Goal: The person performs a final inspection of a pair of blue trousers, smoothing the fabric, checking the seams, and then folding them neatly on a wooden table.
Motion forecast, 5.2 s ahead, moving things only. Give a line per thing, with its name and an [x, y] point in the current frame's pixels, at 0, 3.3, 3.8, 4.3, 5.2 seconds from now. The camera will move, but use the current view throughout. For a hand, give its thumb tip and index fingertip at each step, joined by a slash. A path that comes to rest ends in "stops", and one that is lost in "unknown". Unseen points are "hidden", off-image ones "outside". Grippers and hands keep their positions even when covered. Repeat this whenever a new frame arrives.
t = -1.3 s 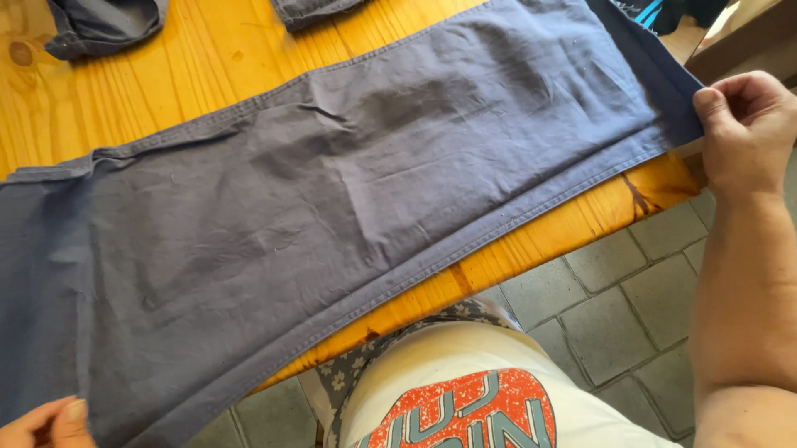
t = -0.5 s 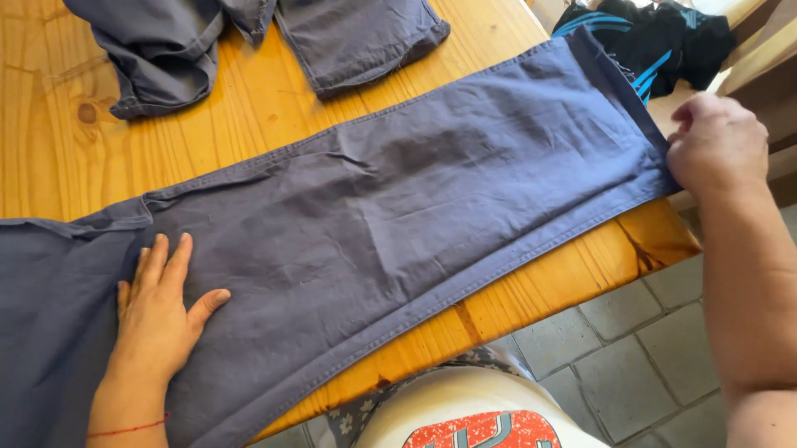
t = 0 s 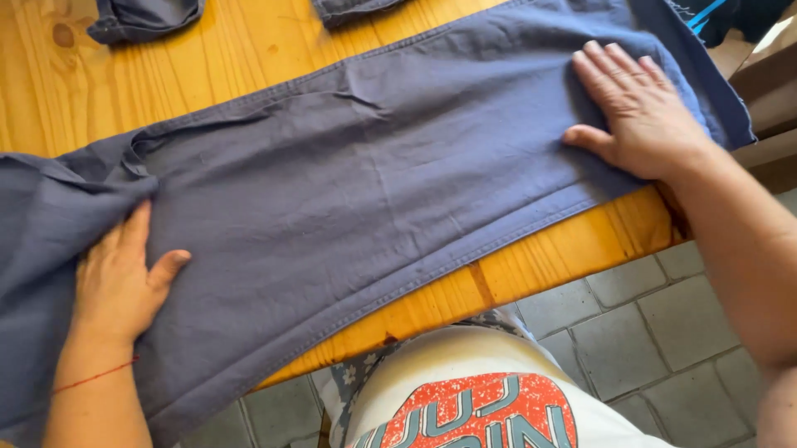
blue trousers with elastic waistband: [261, 230] [311, 242] [302, 249] [320, 226] [327, 214]
left hand: [192, 252]/[147, 191] outside outside outside outside

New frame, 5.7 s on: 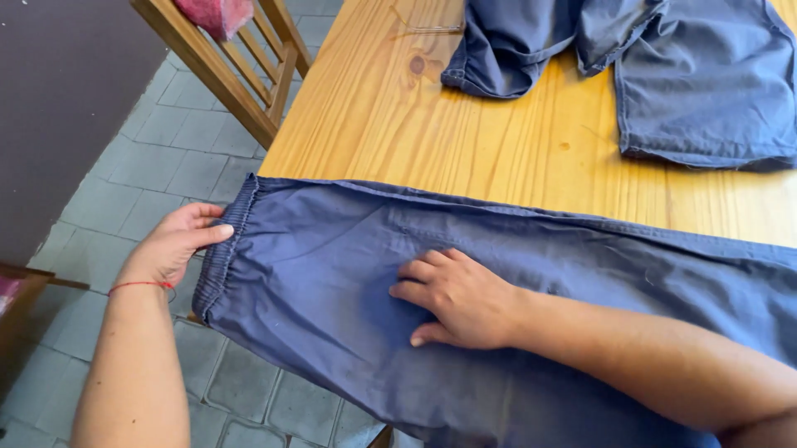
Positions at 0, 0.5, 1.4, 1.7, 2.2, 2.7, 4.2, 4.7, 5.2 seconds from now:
blue trousers with elastic waistband: [523, 317] [520, 324] [465, 304] [431, 307] [437, 303] [447, 298] [470, 297] [464, 299] [461, 299]
left hand: [230, 230]/[228, 213] [227, 231]/[217, 229] [175, 277]/[166, 283] [206, 295]/[177, 286] [199, 296]/[197, 305] [140, 259]/[149, 256] [233, 162]/[250, 160] [322, 168]/[316, 172] [318, 170]/[316, 173]
right hand: [406, 339]/[389, 288] [309, 224]/[315, 203] [315, 218]/[301, 191] [317, 216]/[303, 188] [316, 215]/[303, 187] [316, 215]/[303, 188] [360, 180]/[353, 174] [364, 184]/[358, 177] [359, 189]/[354, 178]

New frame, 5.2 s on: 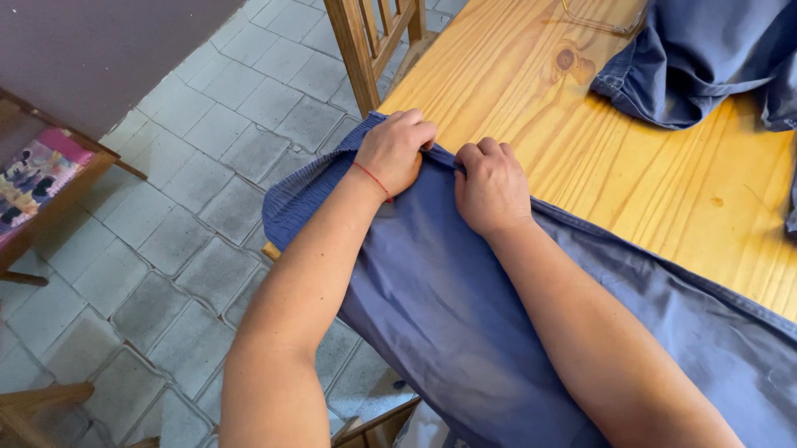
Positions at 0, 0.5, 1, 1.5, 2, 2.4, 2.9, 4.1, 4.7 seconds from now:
left hand: [425, 145]/[423, 148] [428, 145]/[429, 139] [435, 133]/[429, 126] [394, 108]/[396, 113] [442, 142]/[436, 144] [442, 158]/[438, 139] [431, 135]/[428, 136] [433, 120]/[426, 135] [429, 127]/[414, 129]
right hand: [462, 179]/[463, 167] [458, 186]/[453, 171] [451, 195]/[449, 176] [479, 166]/[473, 160] [468, 165]/[473, 151] [464, 166]/[475, 138] [471, 167]/[470, 155] [477, 158]/[474, 153] [479, 157]/[477, 156]

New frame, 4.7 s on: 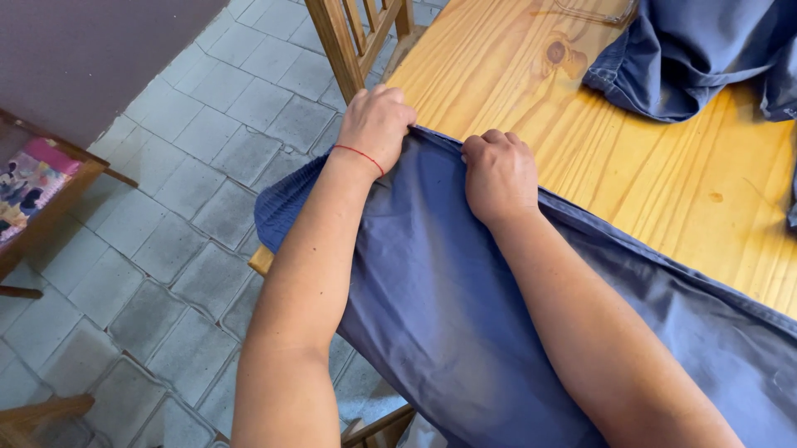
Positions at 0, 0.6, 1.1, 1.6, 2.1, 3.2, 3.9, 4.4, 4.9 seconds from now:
blue trousers with elastic waistband: [529, 326] [528, 325] [534, 325] [536, 324] [534, 323] [525, 316] [496, 290] stops
left hand: [418, 127]/[402, 130] [392, 115]/[381, 123] [375, 111]/[372, 113] [360, 117]/[356, 115] [362, 123]/[368, 111] [358, 104]/[356, 94] [358, 151]/[362, 146] [364, 146]/[367, 140] [356, 101]/[354, 93]
right hand: [470, 157]/[468, 156] [465, 163]/[470, 158] [469, 157]/[476, 159] [469, 161]/[476, 158] [470, 162]/[474, 159] [423, 148]/[404, 131] [382, 117]/[374, 99] [370, 123]/[373, 119] [365, 99]/[360, 87]

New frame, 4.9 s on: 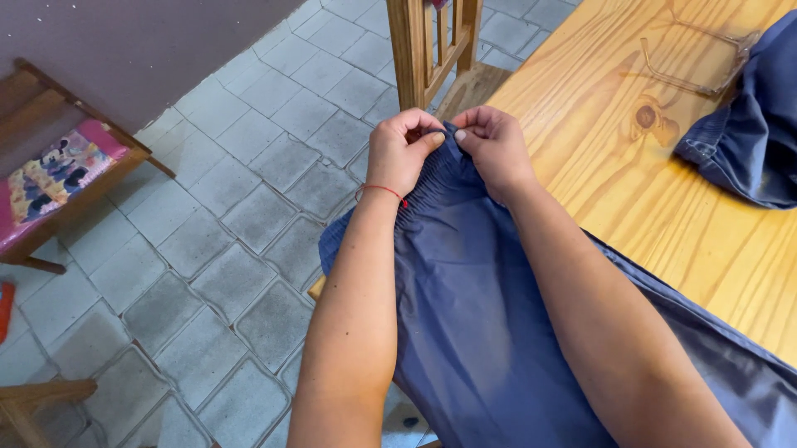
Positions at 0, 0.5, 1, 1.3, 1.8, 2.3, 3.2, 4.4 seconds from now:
blue trousers with elastic waistband: [570, 351] [570, 352] [569, 354] [570, 356] [571, 360] [570, 358] [568, 365] [570, 374]
left hand: [444, 137]/[444, 130] [452, 141]/[445, 132] [447, 129]/[442, 123] [433, 119]/[436, 123] [432, 113]/[435, 117] [431, 116]/[441, 119] [477, 166]/[468, 156] [485, 158]/[484, 153]
right hand: [453, 136]/[451, 124] [449, 132]/[451, 122] [450, 137]/[448, 126] [460, 150]/[459, 136] [454, 164]/[465, 158] [475, 160]/[481, 156] [482, 167]/[485, 147] [494, 193]/[499, 188]

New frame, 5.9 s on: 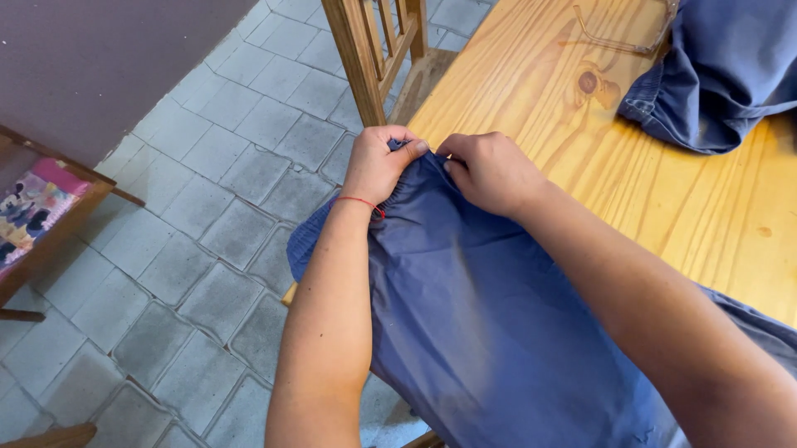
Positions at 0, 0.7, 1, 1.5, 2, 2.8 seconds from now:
left hand: [427, 142]/[423, 145] [426, 141]/[421, 144] [425, 143]/[420, 146] [426, 143]/[421, 145] [427, 143]/[417, 148] [418, 124]/[401, 122]
right hand: [452, 167]/[445, 156] [508, 189]/[496, 177] [507, 185]/[491, 192] [488, 206]/[493, 198] [508, 182]/[516, 182] [506, 183]/[508, 183]

